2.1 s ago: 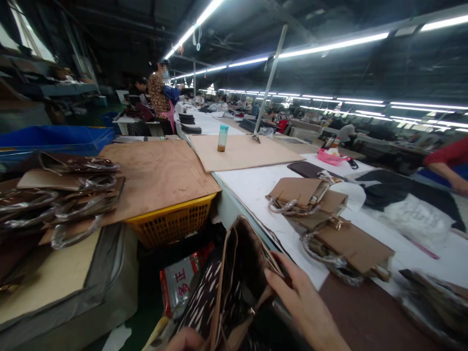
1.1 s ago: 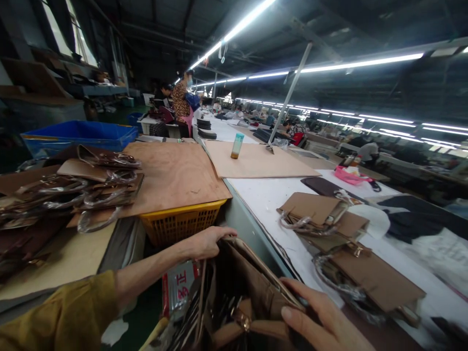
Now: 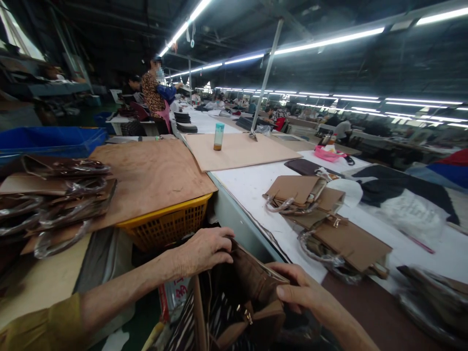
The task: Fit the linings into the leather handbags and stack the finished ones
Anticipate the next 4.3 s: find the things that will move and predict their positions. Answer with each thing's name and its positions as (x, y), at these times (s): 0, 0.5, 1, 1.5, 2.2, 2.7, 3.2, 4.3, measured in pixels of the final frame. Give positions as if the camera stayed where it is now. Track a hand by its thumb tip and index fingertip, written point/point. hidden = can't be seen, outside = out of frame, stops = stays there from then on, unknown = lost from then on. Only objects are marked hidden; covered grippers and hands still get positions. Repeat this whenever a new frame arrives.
brown leather handbag with lining: (241, 297) (245, 305) (248, 304) (248, 304) (246, 304) (243, 305) (244, 305) (233, 306)
left hand: (232, 260)/(226, 261) (229, 264)/(219, 264) (235, 262)/(230, 266) (234, 262)/(230, 270) (235, 266)/(229, 274) (235, 266)/(229, 272) (235, 266)/(230, 274) (234, 269)/(226, 273)
right hand: (278, 291)/(258, 276) (284, 285)/(262, 277) (280, 276)/(264, 276) (278, 272)/(271, 291) (278, 271)/(271, 276) (277, 272)/(271, 278) (275, 277)/(263, 274) (247, 264)/(247, 272)

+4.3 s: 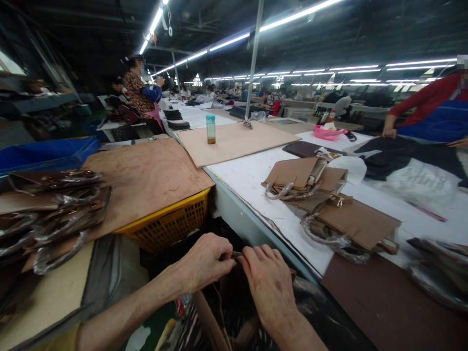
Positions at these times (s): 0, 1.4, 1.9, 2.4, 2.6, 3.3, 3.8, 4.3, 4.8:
brown leather handbag with lining: (233, 302) (231, 294) (228, 296) (227, 295) (226, 296) (223, 296) (216, 300) (208, 298) (201, 297)
left hand: (232, 265)/(223, 270) (212, 252)/(211, 258) (213, 252)/(212, 258) (213, 252)/(211, 259) (214, 253)/(216, 259) (209, 250)/(219, 238) (208, 248)/(213, 240) unknown
right hand: (246, 257)/(246, 265) (246, 252)/(250, 264) (238, 248)/(236, 254) (233, 251)/(229, 254) (230, 250)/(229, 258) (232, 249)/(232, 259) (228, 253)/(220, 256) (211, 246)/(210, 251) (224, 253)/(223, 252)

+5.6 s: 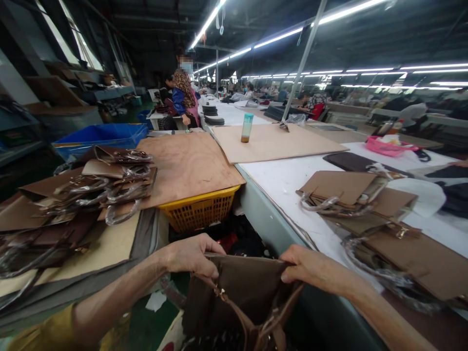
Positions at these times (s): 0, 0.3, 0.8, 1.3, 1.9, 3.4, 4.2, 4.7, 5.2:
brown leather handbag with lining: (241, 302) (254, 293) (261, 292) (264, 293) (260, 292) (261, 296) (258, 296) (257, 302) (250, 302)
left hand: (215, 276)/(228, 273) (219, 258)/(233, 250) (234, 251)/(244, 249) (244, 248)/(244, 254) (243, 243)/(243, 248) (248, 256)/(259, 262) (246, 255)/(255, 262) (245, 260)/(253, 265) (229, 265)/(239, 258)
right hand: (290, 280)/(294, 283) (294, 277)/(298, 283) (294, 276)/(298, 281) (292, 279)/(300, 288) (290, 276)/(303, 286) (283, 261)/(276, 268) (273, 258)/(277, 269) (262, 258)/(259, 269) (261, 261)/(265, 277)

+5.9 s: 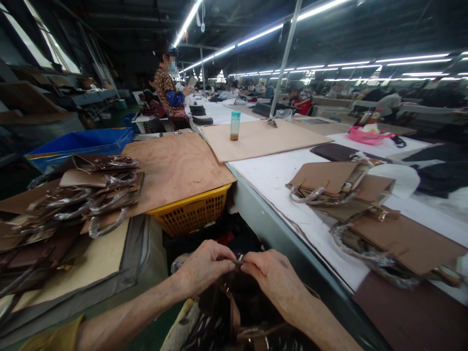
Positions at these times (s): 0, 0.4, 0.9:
left hand: (231, 266)/(239, 273) (214, 279)/(228, 272) (224, 268)/(231, 276)

